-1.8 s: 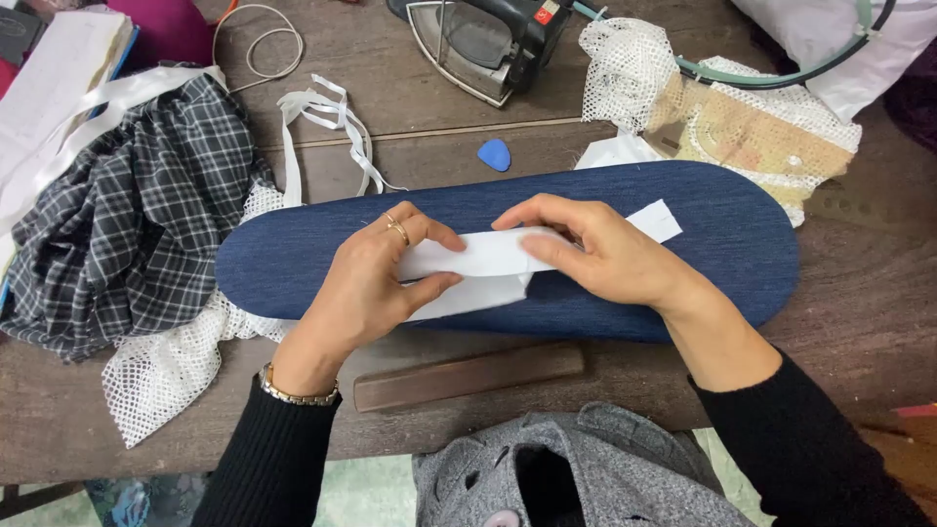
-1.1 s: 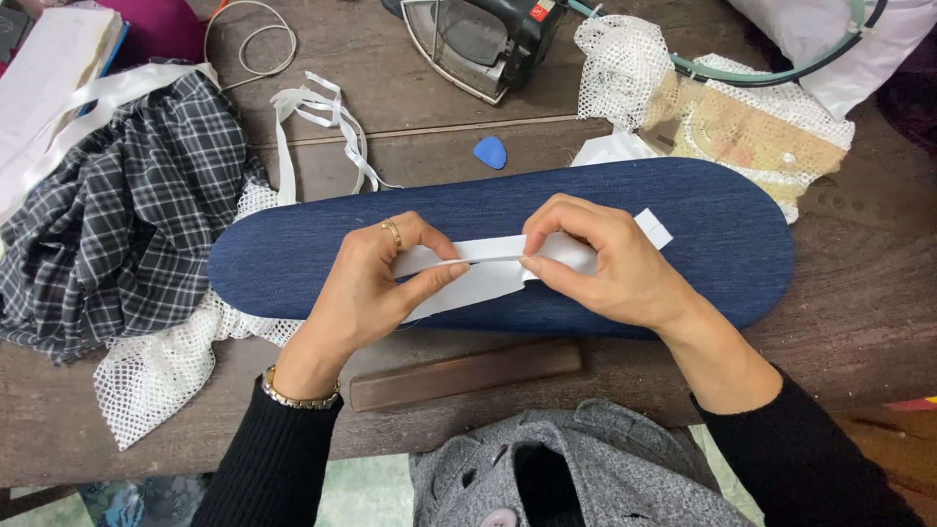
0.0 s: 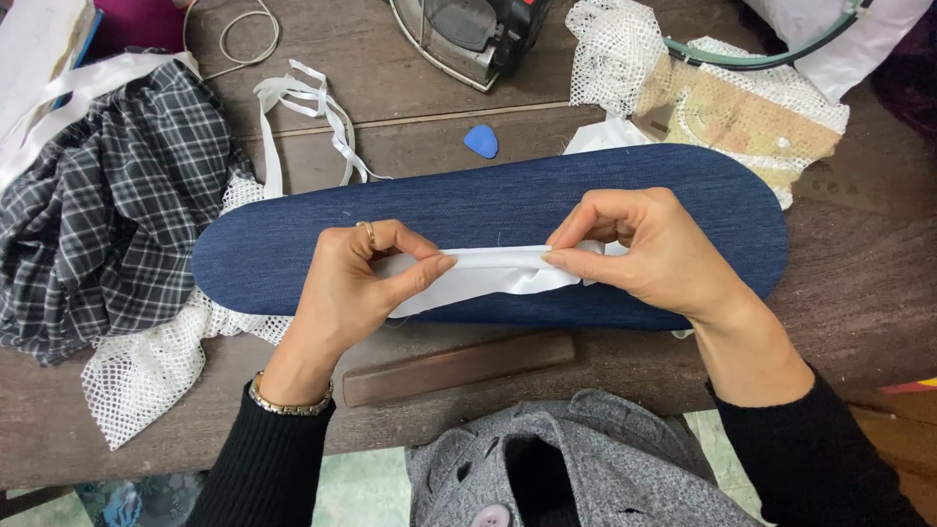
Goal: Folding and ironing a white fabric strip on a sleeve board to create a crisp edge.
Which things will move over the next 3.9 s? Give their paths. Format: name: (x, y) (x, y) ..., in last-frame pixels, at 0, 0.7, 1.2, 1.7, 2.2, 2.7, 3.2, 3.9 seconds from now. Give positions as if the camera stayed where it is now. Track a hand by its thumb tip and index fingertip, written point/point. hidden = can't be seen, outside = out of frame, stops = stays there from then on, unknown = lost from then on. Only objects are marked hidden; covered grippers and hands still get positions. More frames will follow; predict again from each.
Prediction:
white fabric strip: (488, 269) (490, 278) (500, 260) (521, 252) (517, 252) (521, 258) (512, 270) (459, 275)
left hand: (446, 264)/(438, 268) (442, 273)/(434, 272) (525, 266)/(522, 250) (479, 254)/(482, 237) (483, 269)/(473, 234) (485, 272)/(482, 251) (481, 290)/(475, 274) (412, 285)/(399, 273)
right hand: (554, 262)/(554, 251) (555, 254)/(545, 251) (530, 254)/(525, 255) (579, 239)/(563, 227) (584, 232)/(568, 224) (586, 233)/(569, 222) (573, 241)/(557, 229) (522, 252)/(504, 245)

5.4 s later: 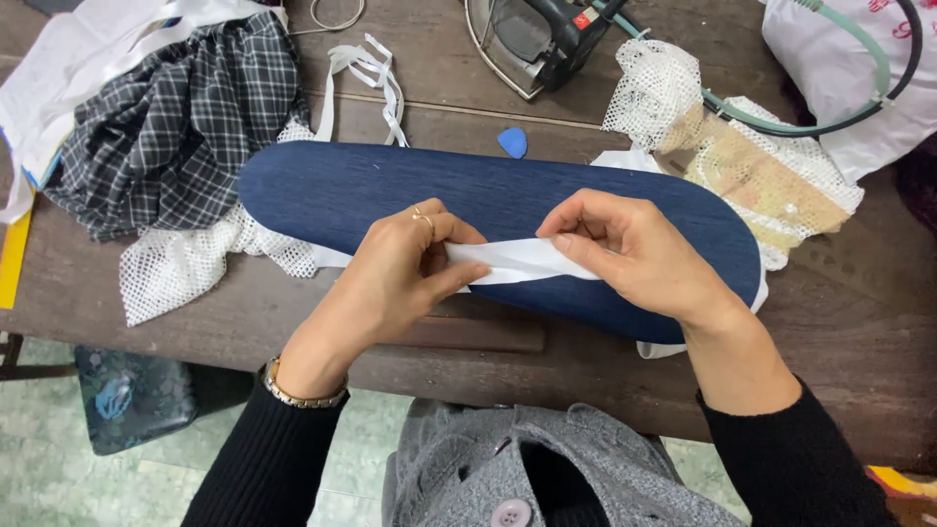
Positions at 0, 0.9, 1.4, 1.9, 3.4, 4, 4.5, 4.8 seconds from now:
white fabric strip: (509, 261) (466, 231) (458, 233) (475, 238) (482, 227) (471, 223) (463, 223) (451, 222)
left hand: (479, 269)/(477, 247) (448, 234)/(448, 231) (447, 231)/(449, 232) (453, 234)/(447, 235) (450, 232)/(441, 230) (441, 228)/(428, 229) (423, 231)/(401, 239) (399, 223)/(398, 236)
right hand: (560, 241)/(543, 236) (478, 223)/(463, 197) (474, 237)/(470, 231) (494, 247)/(490, 240) (528, 233)/(527, 219) (547, 220)/(544, 211) (577, 212)/(589, 210) (581, 213)/(591, 210)

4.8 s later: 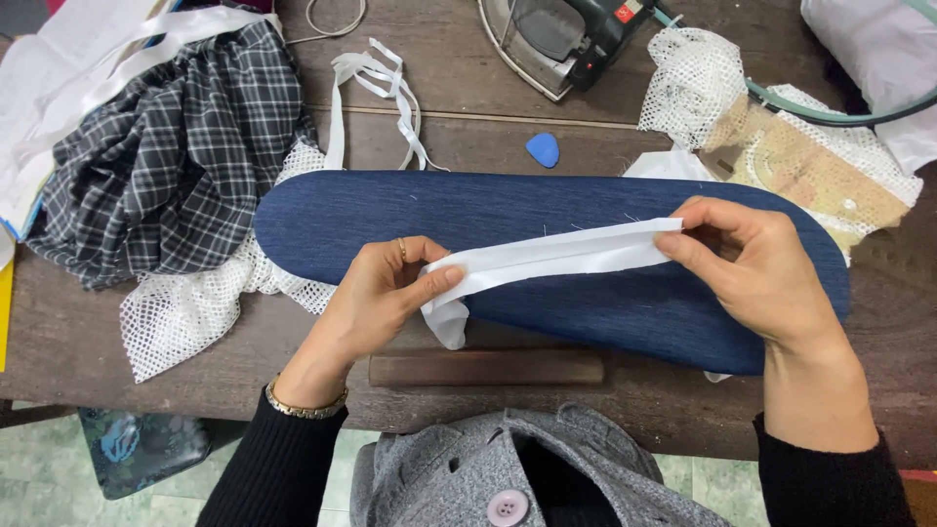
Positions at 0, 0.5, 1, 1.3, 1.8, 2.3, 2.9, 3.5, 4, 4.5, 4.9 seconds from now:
white fabric strip: (515, 262) (490, 264) (501, 246) (510, 245) (517, 247) (510, 242) (494, 241) (492, 241) (487, 243) (476, 261) (486, 259)
left hand: (460, 271)/(457, 284) (433, 269)/(417, 276) (455, 236)/(442, 235) (466, 241)/(448, 235) (478, 240)/(478, 248) (492, 284)/(494, 252) (536, 313)/(551, 245) (595, 328)/(605, 249) (603, 323)/(630, 254) (593, 303)/(593, 259) (617, 251)/(575, 218)
right hand: (663, 241)/(675, 237) (635, 248)/(650, 255) (632, 268)/(640, 281) (640, 269)/(646, 280) (643, 264)/(647, 277) (643, 263)/(650, 278) (637, 256)/(663, 274) (645, 256)/(663, 270) (649, 257)/(666, 270) (633, 18)/(644, 9) outside

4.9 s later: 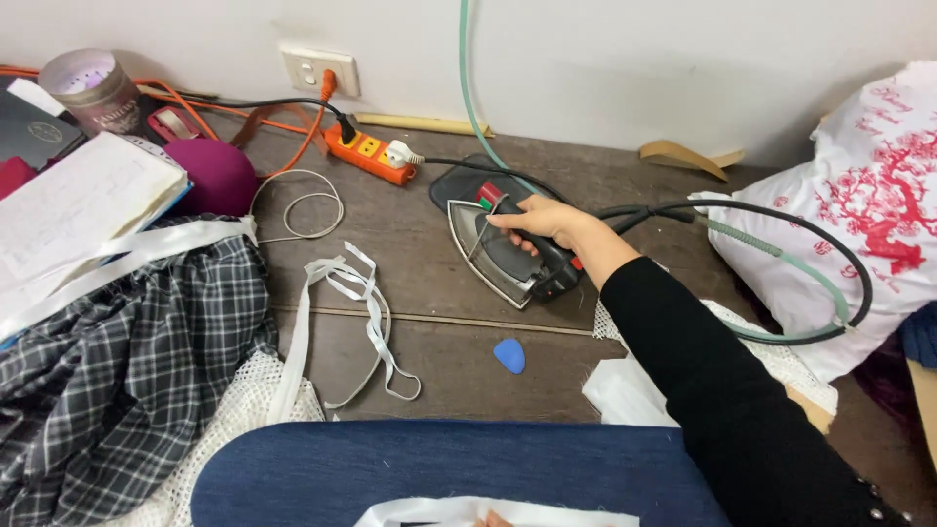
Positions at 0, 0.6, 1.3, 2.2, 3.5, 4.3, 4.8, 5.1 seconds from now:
white fabric strip: (461, 512) (465, 524) (467, 526) outside outside outside outside outside
steam iron with red knob: (512, 246) (711, 373) outside outside outside outside outside outside
left hand: (599, 510)/(551, 461) outside outside outside outside outside outside outside
right hand: (488, 222)/(504, 232) (716, 363)/(792, 418) outside outside outside outside outside outside/(663, 523)

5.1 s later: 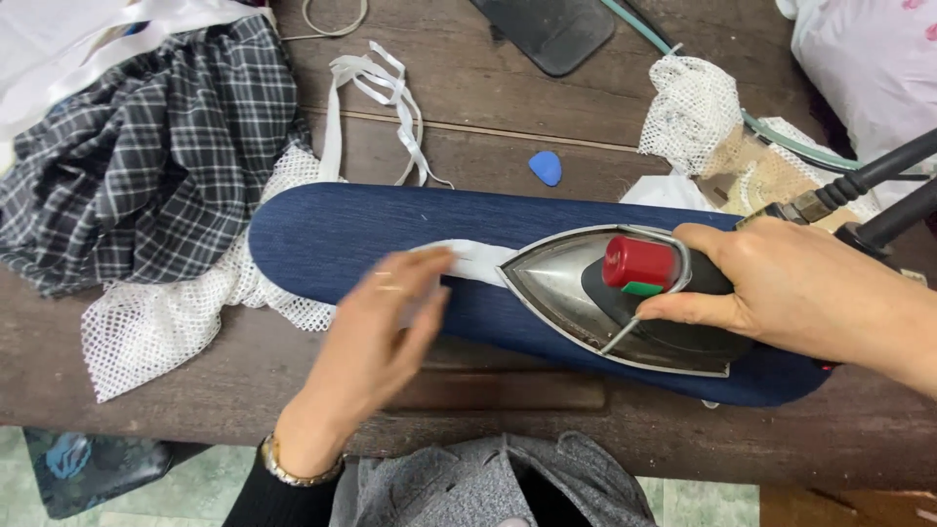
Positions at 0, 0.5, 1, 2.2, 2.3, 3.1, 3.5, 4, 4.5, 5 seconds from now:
white fabric strip: (468, 259) (419, 274) (371, 257) (440, 261) (440, 261) (445, 262) (452, 262) (443, 258) (456, 260) (451, 261)
left hand: (442, 298)/(459, 260) (378, 345)/(384, 324) (200, 188)/(205, 188) (416, 264)/(430, 257) (418, 266)/(428, 260) (460, 254)/(452, 249) (448, 257)/(434, 244) (454, 238)/(441, 227) (449, 256)/(439, 250) (448, 242)/(427, 243)
right hand: (649, 322)/(689, 255) (640, 315)/(686, 262) (635, 309)/(682, 273) (652, 319)/(698, 269) (652, 319)/(696, 270) (652, 323)/(694, 265) stops

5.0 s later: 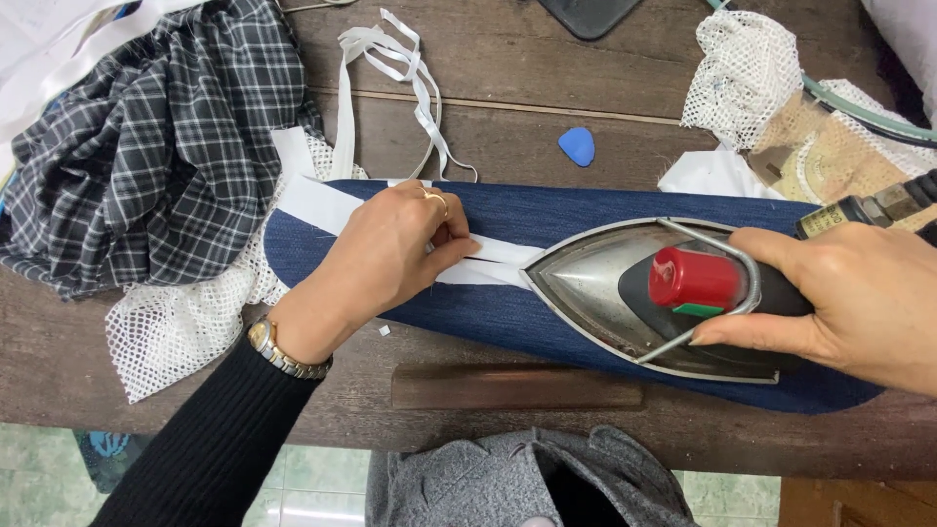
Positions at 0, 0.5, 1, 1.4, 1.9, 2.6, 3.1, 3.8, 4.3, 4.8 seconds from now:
steam iron with red knob: (665, 297) (665, 298) (665, 298) (665, 296) (665, 296) (667, 296) (668, 296) (667, 297) (637, 292) (640, 290)
left hand: (476, 243)/(453, 246) (477, 240)/(452, 244) (473, 242)/(457, 230) (473, 250)/(460, 244) (464, 244)/(470, 231) (461, 300)/(474, 267) (445, 276)/(471, 264) (447, 282)/(471, 267) (442, 280)/(469, 266) (469, 288)/(469, 269)
right hand: (705, 337)/(754, 272) (706, 341)/(754, 273) (706, 337)/(755, 272) (704, 333)/(753, 264) (704, 331)/(750, 267) (705, 326)/(764, 277) (705, 322)/(764, 279) (705, 324)/(756, 275) (670, 319)/(736, 271) (672, 321)/(755, 270)

